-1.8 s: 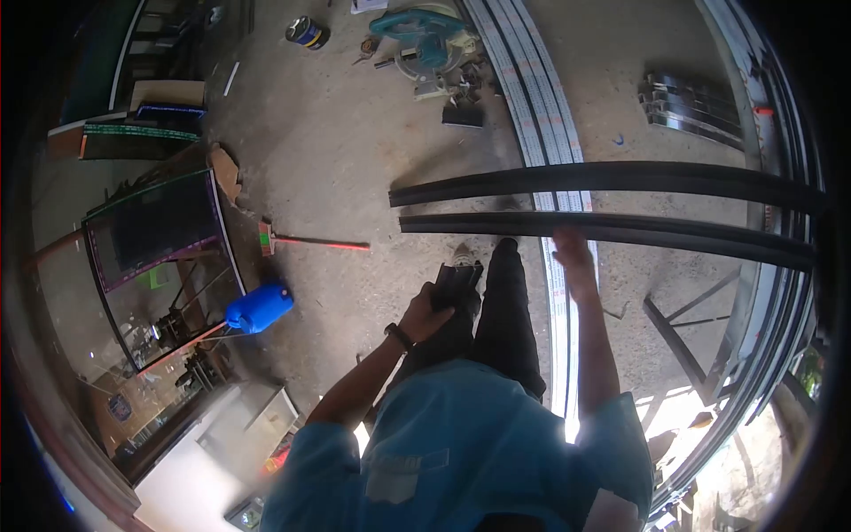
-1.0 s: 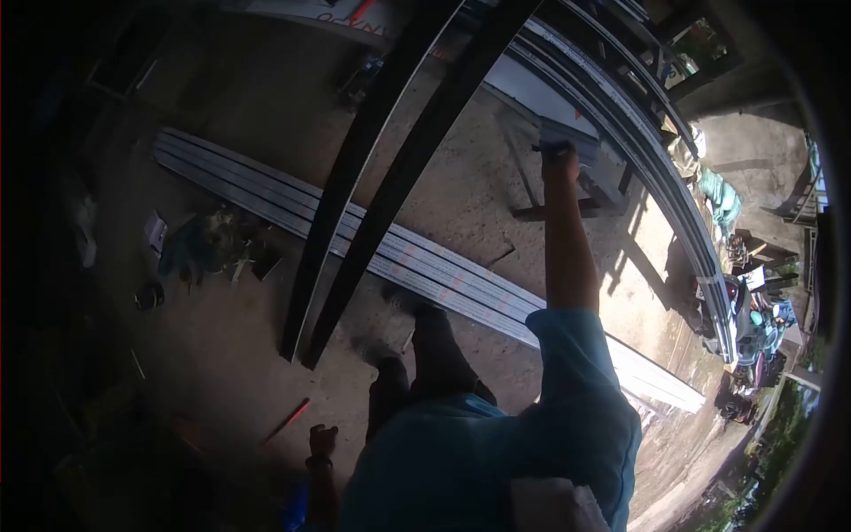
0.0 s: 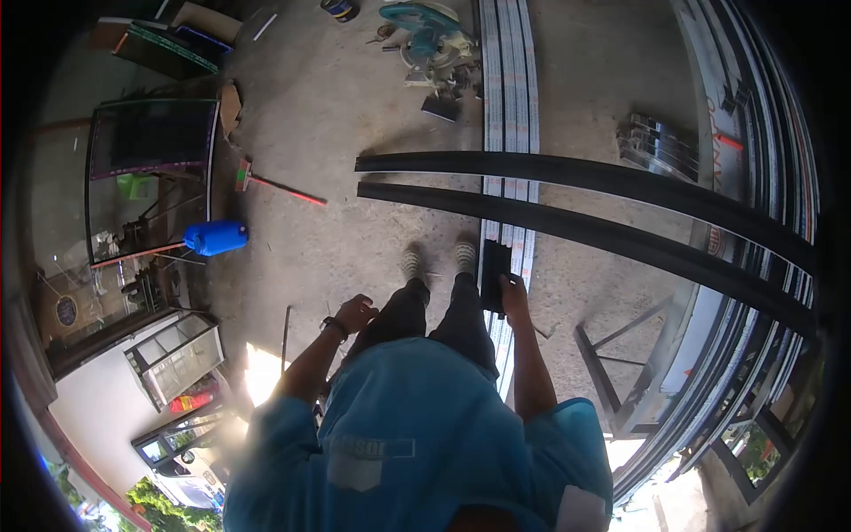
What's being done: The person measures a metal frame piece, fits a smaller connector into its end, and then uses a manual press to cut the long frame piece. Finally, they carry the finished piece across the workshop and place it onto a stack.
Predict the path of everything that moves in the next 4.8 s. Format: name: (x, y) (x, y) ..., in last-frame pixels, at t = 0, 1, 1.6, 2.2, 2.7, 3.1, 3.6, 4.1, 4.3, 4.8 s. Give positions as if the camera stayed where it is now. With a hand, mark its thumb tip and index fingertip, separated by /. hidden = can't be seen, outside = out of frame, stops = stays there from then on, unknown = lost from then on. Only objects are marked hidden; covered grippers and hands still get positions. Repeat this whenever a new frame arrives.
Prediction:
short black aluminium profile piece: (496, 275) (547, 302) (672, 369) stops
long black aluminium frame profile: (605, 233) (605, 233) (605, 233) (574, 223) (544, 371) (589, 414) (594, 430) (615, 407) (598, 417) (393, 411)
left hand: (378, 311)/(369, 302) (486, 310)/(490, 283) (361, 299)/(354, 290) (382, 328)/(378, 318) (379, 306)/(405, 305) (389, 312)/(401, 307) (392, 306)/(407, 299) (348, 379)/(361, 355) (281, 437)/(287, 410) (223, 461)/(223, 439)
right hand: (507, 276)/(506, 277) (555, 309)/(550, 302) (667, 334)/(650, 331) (645, 259)/(639, 241) (569, 524)/(594, 478) (546, 531)/(555, 513) outside/(578, 520) outside/(607, 519) outside/(617, 528) (499, 477)/(499, 470)

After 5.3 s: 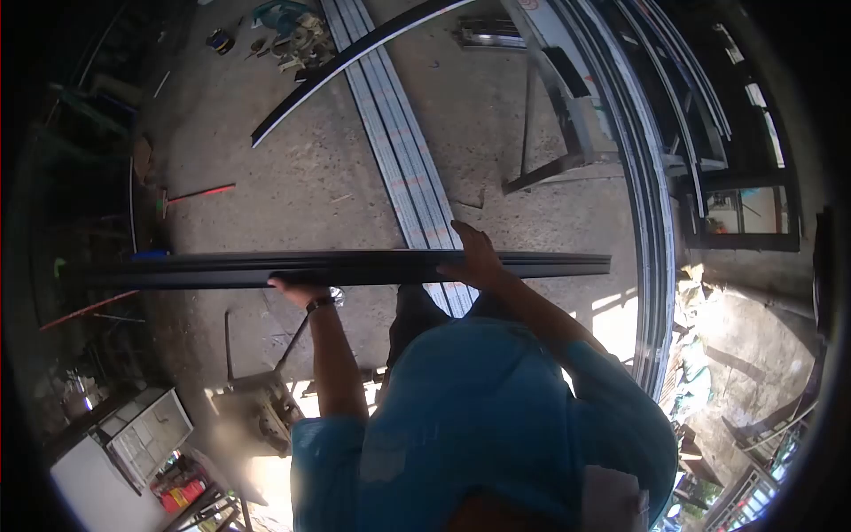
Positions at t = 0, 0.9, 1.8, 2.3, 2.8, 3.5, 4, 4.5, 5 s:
long black aluminium frame profile: (352, 269) (440, 323) (405, 384) (391, 379) (393, 374) (391, 372) (393, 339) (382, 375) (382, 373)
left hand: (265, 281)/(278, 258) (435, 354)/(412, 355) (346, 413)/(343, 411) (335, 415)/(334, 408) (338, 410)/(339, 404) (341, 412)/(341, 406) (443, 375)/(457, 358) (444, 371)/(460, 357) (450, 368)/(467, 354)
right hand: (447, 269)/(461, 222) (561, 328)/(563, 318) (503, 379)/(500, 373) (493, 379)/(486, 371) (493, 372)/(485, 364) (494, 367)/(484, 358) (497, 370)/(484, 359) (323, 422)/(316, 409) (328, 417)/(322, 409)

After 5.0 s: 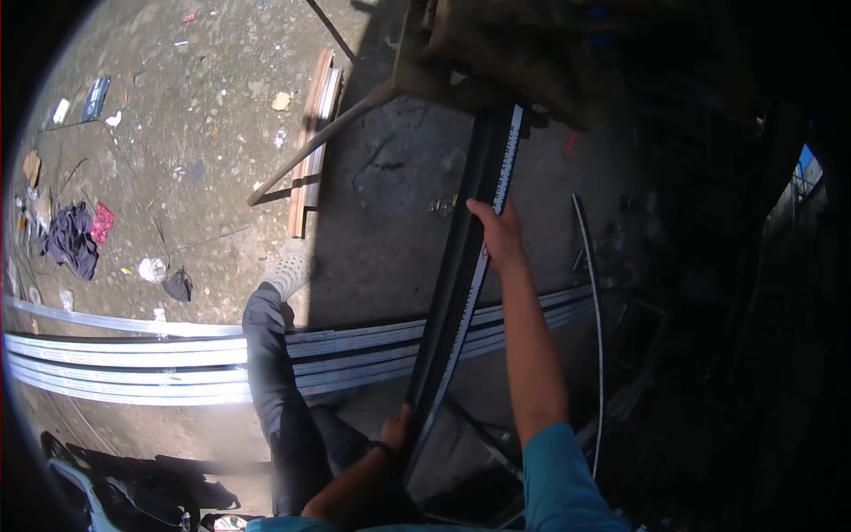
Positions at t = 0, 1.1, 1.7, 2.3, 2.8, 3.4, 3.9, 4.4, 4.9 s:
long black aluminium frame profile: (449, 319) (445, 311) (451, 295) (460, 296) (459, 287) (454, 292) (451, 293) stops
left hand: (409, 408)/(411, 420) (410, 398)/(412, 414) (415, 397)/(416, 411) (423, 396)/(426, 412) (419, 384)/(425, 403) (419, 384)/(422, 400) (416, 390)/(420, 404) stops
right hand: (472, 204)/(474, 190) (462, 195)/(465, 179) (471, 174)/(475, 155) (479, 147)/(479, 135) (479, 130)/(477, 120) (481, 132)/(480, 120) (477, 144)/(477, 132) (476, 146)/(476, 132) (474, 151)/(473, 135)

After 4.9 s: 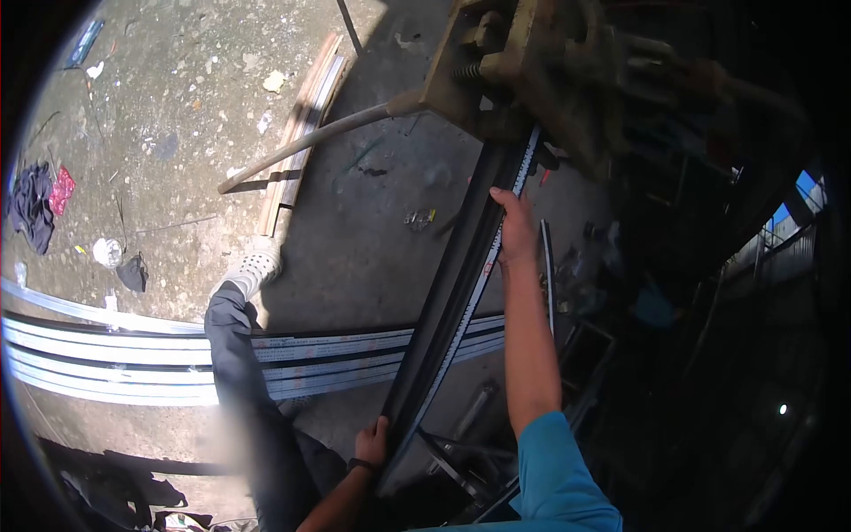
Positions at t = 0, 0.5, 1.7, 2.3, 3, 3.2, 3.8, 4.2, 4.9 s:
long black aluminium frame profile: (436, 332) (436, 336) (441, 329) (443, 334) (467, 288) (470, 275) (491, 242) (491, 241) (495, 255)
left hand: (384, 418)/(384, 428) (383, 420)/(382, 428) (392, 410)/(390, 420) (394, 412)/(377, 409) unknown
right hand: (496, 192)/(494, 172) (496, 190)/(496, 171) (503, 179)/(502, 159) (515, 168)/(510, 152) (499, 162)/(501, 138) (500, 161)/(511, 136) (511, 154)/(521, 134) (506, 157)/(523, 134) (510, 164)/(516, 145)

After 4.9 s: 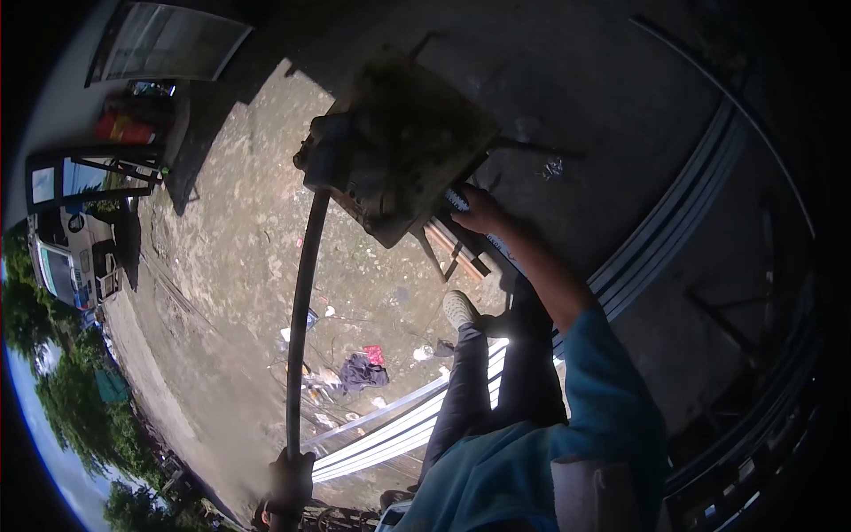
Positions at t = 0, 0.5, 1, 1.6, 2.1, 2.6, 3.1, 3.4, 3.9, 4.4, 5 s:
long black aluminium frame profile: (508, 257) (501, 256) (505, 262) (505, 266) (537, 302) (512, 284) (520, 287) (515, 278) (511, 284) (513, 283) (522, 273)
long metal press lever: (299, 326) (297, 324) (292, 327) (284, 328) (209, 332) (221, 298) (236, 261) (248, 239) stops
left hand: (310, 455)/(302, 460) (309, 455)/(302, 460) (304, 459)/(298, 465) (291, 467)/(283, 471) (206, 459)/(186, 470) (492, 265)/(489, 245) (503, 252)/(524, 250) (504, 251)/(525, 246) (505, 253)/(527, 247) (505, 251)/(525, 246) (506, 249)/(520, 244)
right hand: (454, 218)/(452, 189) (446, 209)/(447, 184) (445, 206)/(448, 184) (444, 204)/(448, 183) (443, 211)/(449, 193) (440, 213)/(449, 201) (439, 216)/(452, 202) (439, 217)/(452, 202) (443, 209)/(454, 202) (442, 215)/(455, 203) (447, 209)/(448, 206)

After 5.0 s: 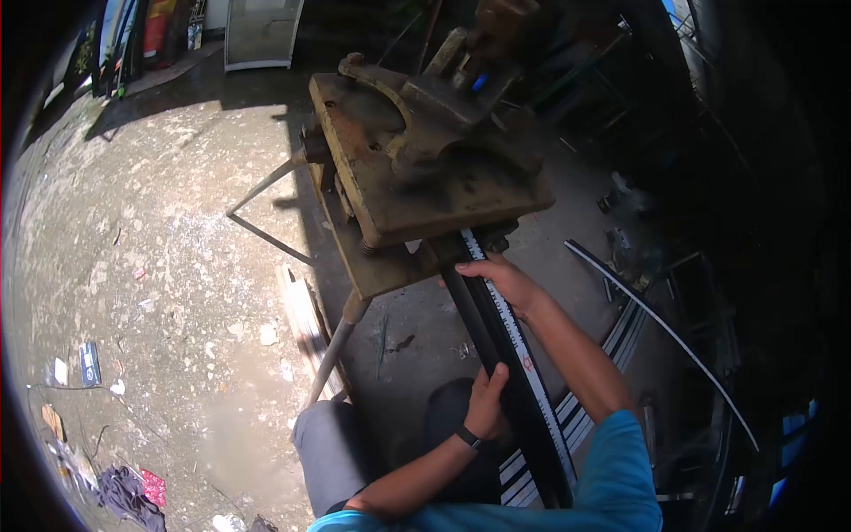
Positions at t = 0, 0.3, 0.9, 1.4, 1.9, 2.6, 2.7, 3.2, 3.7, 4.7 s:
short black aluminium profile piece: hidden hidden hidden hidden hidden hidden hidden (728, 442) (728, 442) (734, 412)
long black aluminium frame profile: (528, 392) (540, 414) (516, 388) (518, 372) (533, 386) (751, 442) (753, 432) (770, 424) (727, 415) (729, 410)
long metal press lever: outside outside hidden (220, 177) (172, 125) hidden hidden hidden hidden hidden
left hand: (497, 364)/(506, 366) (560, 313)/(527, 234) unknown
right hand: (464, 259)/(447, 270) (475, 234)/(446, 241) (465, 231)/(436, 235) (469, 226)/(440, 239) (502, 258)/(473, 270) (745, 331)/(717, 350) (748, 339)/(721, 349) (777, 317)/(758, 324) (731, 342)/(717, 357) (728, 340)/(717, 347)

